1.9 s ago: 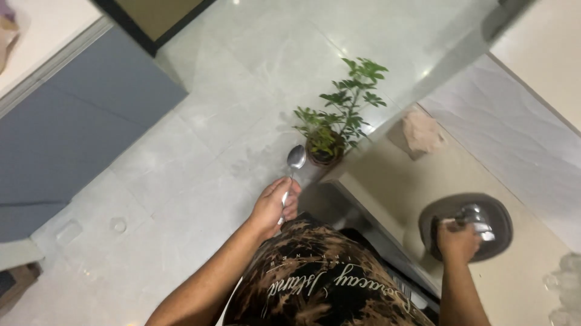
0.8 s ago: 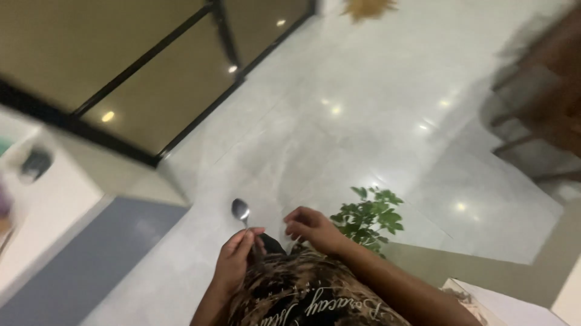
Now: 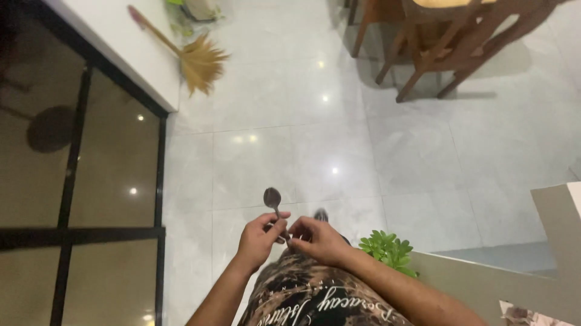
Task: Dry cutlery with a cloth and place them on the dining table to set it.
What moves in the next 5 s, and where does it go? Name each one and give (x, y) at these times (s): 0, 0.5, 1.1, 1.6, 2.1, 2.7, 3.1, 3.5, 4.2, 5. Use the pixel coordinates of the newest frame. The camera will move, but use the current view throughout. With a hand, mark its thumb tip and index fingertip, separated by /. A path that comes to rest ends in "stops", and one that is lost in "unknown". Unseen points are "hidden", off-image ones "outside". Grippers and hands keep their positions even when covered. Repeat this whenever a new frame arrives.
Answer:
metal spoon: (278, 213) (322, 159) (350, 105) (345, 95) (343, 109) (323, 168) (319, 186) (320, 187) (300, 120) hidden
left hand: (285, 221)/(289, 215) (330, 168)/(331, 165) (359, 113)/(358, 110) (349, 104)/(349, 101) (333, 112)/(336, 107) (259, 152)/(256, 147) (263, 168)/(265, 158) (266, 163)/(271, 152) (282, 105)/(282, 105) (298, 203)/(296, 207)
right hand: (290, 243)/(290, 237) (332, 187)/(338, 182) (355, 125)/(362, 121) (346, 114)/(352, 107) (336, 135)/(342, 130) (306, 190)/(314, 192) (305, 211)/(310, 214) (304, 207)/(308, 211) (291, 195)/(292, 194) (264, 260)/(269, 258)

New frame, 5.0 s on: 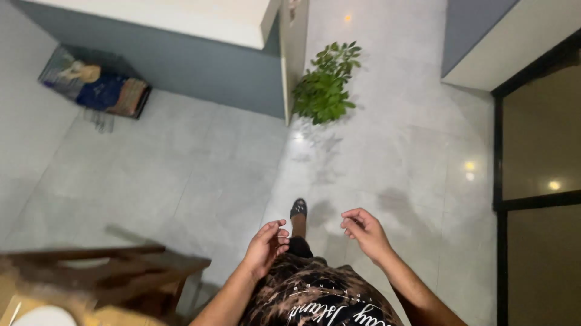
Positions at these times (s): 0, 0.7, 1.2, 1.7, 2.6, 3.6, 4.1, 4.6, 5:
metal fork: hidden hidden hidden hidden hidden hidden hidden (295, 64) (301, 39)
pale pink cloth: hidden outside outside outside outside (301, 50) (290, 28) (293, 20) (286, 38)
left hand: (278, 225)/(284, 223) (453, 70)/(459, 71) (511, 4)/(514, 6) outside (465, 34)/(461, 32) (328, 47)/(325, 51) (305, 60)/(302, 70) (306, 53)/(307, 60) (301, 29)/(304, 31)
right hand: (346, 222)/(342, 218) (496, 88)/(486, 89) outside outside outside (311, 24)/(295, 29) outside/(281, 8) outside/(281, 5) (280, 7)/(265, 23)

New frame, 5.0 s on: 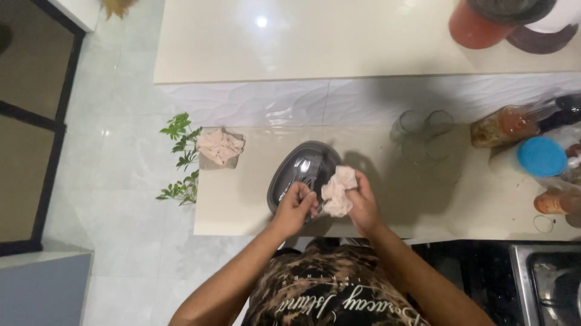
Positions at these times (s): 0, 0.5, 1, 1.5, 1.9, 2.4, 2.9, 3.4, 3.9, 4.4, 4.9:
metal fork: (307, 187) (288, 181) (258, 212) (248, 211) (250, 215) (251, 209) (238, 222) (240, 220) (243, 217) (250, 194) (273, 179)
pale pink cloth: (339, 191) (231, 193) (177, 193) (133, 201) (136, 210) (179, 204) (113, 237) (124, 229) (158, 214) (209, 191) (186, 178)
left hand: (314, 193)/(312, 196) (285, 206)/(286, 202) (258, 219)/(259, 218) (248, 222)/(252, 222) (246, 229)/(248, 230) (239, 226)/(240, 223) (234, 224)/(237, 223) (232, 227)/(236, 225) (234, 221)/(233, 215) (240, 203)/(245, 201) (271, 201)/(274, 199)
right hand: (346, 193)/(349, 172) (289, 194)/(295, 176) (264, 185)/(276, 174) (250, 188)/(262, 177) (254, 193)/(265, 186) (266, 193)/(277, 189) (245, 238)/(254, 226) (247, 241)/(246, 225) (257, 226)/(264, 216) (290, 182)/(290, 173) (274, 173)/(269, 182)

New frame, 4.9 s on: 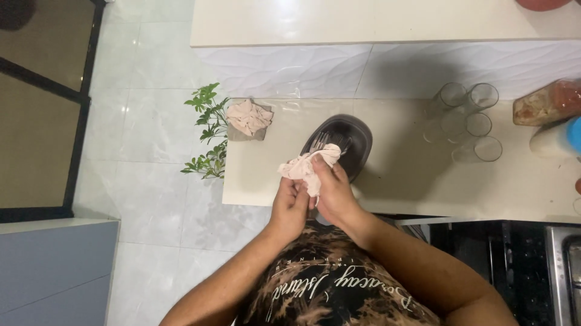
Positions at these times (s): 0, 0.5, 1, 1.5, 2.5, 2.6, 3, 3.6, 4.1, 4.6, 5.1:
metal fork: (310, 161) (317, 158) (319, 157) (315, 164) (302, 174) (300, 173) (300, 170) (304, 172) (305, 168) (313, 179) (314, 182)
pale pink cloth: (309, 168) (315, 166) (316, 171) (321, 180) (311, 197) (314, 208) (313, 196) (317, 200) (332, 174) (325, 161) (329, 159)
left hand: (308, 184)/(311, 182) (313, 186)/(313, 185) (313, 192)/(313, 191) (297, 180)/(295, 180) (299, 160)/(295, 162) (292, 154)/(290, 157) (293, 154)/(291, 158) (302, 163)/(298, 157) (303, 176)/(306, 178) (314, 190)/(315, 191) (312, 192)/(312, 195)
right hand: (314, 155)/(307, 164) (313, 153)/(309, 155) (315, 154)/(313, 162) (305, 179)/(311, 179) (297, 192)/(303, 193) (302, 202)/(308, 203) (299, 193)/(303, 193) (300, 197)/(307, 192) (335, 161)/(330, 154) (319, 150)/(323, 141) (319, 153)/(329, 143)

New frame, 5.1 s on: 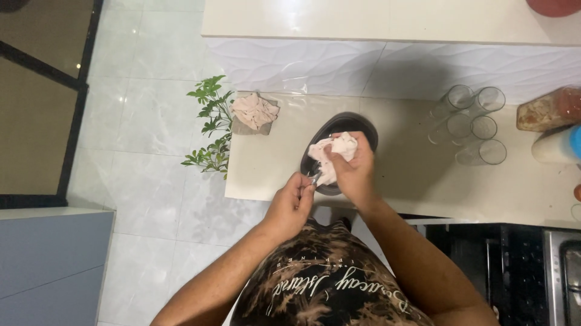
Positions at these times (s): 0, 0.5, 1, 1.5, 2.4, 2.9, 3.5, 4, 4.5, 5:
metal fork: (315, 178) (320, 168) (313, 188) hidden hidden (312, 188) (307, 158) (309, 160) (306, 162) (305, 162)
pale pink cloth: (330, 156) (324, 170) (330, 164) (322, 175) (325, 170) (324, 164) (314, 183) (322, 193) (323, 194) (350, 180)
left hand: (312, 189)/(312, 192) (312, 187)/(319, 194) (308, 194)/(309, 204) (321, 191)/(319, 199) (312, 188)/(318, 202) (309, 190)/(318, 201) (312, 157)/(311, 160) (307, 148)/(307, 154) (300, 146)/(305, 150) (300, 162)/(313, 171)
right hand: (320, 149)/(331, 139) (324, 167)/(322, 148) (322, 158)/(328, 138) (321, 165)/(320, 153) (325, 158)/(313, 149) (323, 149)/(318, 145) (304, 178)/(307, 173) (311, 185)/(314, 182) (313, 193)/(316, 182) (351, 170)/(347, 161)

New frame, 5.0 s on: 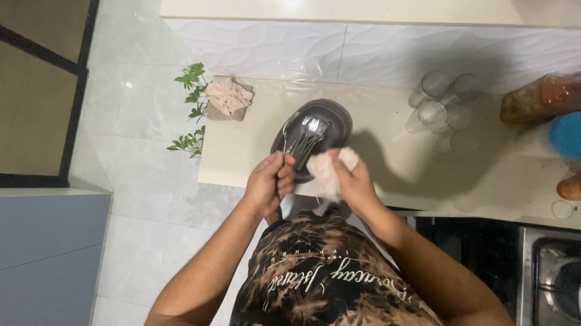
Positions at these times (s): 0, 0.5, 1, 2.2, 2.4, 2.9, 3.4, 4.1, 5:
metal fork: (284, 152) (313, 179) (300, 183) (229, 183) (226, 183) (221, 180) (214, 165) (190, 187) (250, 204)
pale pink cloth: (329, 171) (330, 152) (310, 155) (178, 153) (158, 155) (179, 153) (177, 182) (206, 188) (436, 300)
left hand: (280, 152)/(292, 161) (310, 177)/(313, 195) (296, 186)/(303, 201) (223, 192)/(233, 203) (220, 190)/(232, 200) (215, 189)/(229, 199) (197, 176)/(204, 166) (189, 173)/(197, 182) (249, 199)/(255, 205)
right hand: (329, 161)/(327, 153) (314, 153)/(322, 134) (304, 153)/(311, 142) (227, 156)/(235, 147) (220, 158)/(226, 142) (237, 150)/(240, 138) (206, 195)/(215, 182) (237, 191)/(246, 187) (248, 215)/(248, 210)

